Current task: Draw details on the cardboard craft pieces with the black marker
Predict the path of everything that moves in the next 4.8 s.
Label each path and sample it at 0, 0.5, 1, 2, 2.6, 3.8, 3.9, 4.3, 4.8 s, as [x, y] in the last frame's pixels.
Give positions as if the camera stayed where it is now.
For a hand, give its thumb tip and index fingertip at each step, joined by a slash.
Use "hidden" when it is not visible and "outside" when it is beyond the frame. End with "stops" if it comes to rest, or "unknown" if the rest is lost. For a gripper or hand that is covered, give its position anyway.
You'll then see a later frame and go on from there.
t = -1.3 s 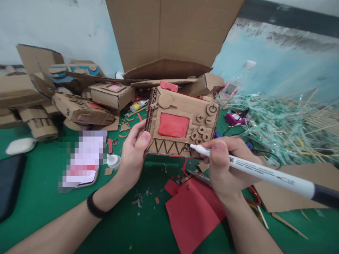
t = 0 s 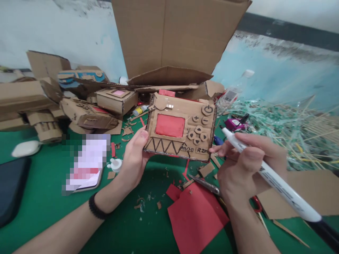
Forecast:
white marker with black cap: [273, 180] [264, 179] [260, 178] [259, 175] [260, 175] [260, 177] [260, 177] [258, 177] [260, 179]
right hand: [246, 148]/[238, 138] [216, 149]/[210, 156] [211, 150]/[208, 156] [211, 147]/[210, 153] [213, 146]/[211, 153] [217, 146]/[214, 153] [215, 146]/[214, 153] [213, 147]/[213, 153] [216, 147]/[214, 153]

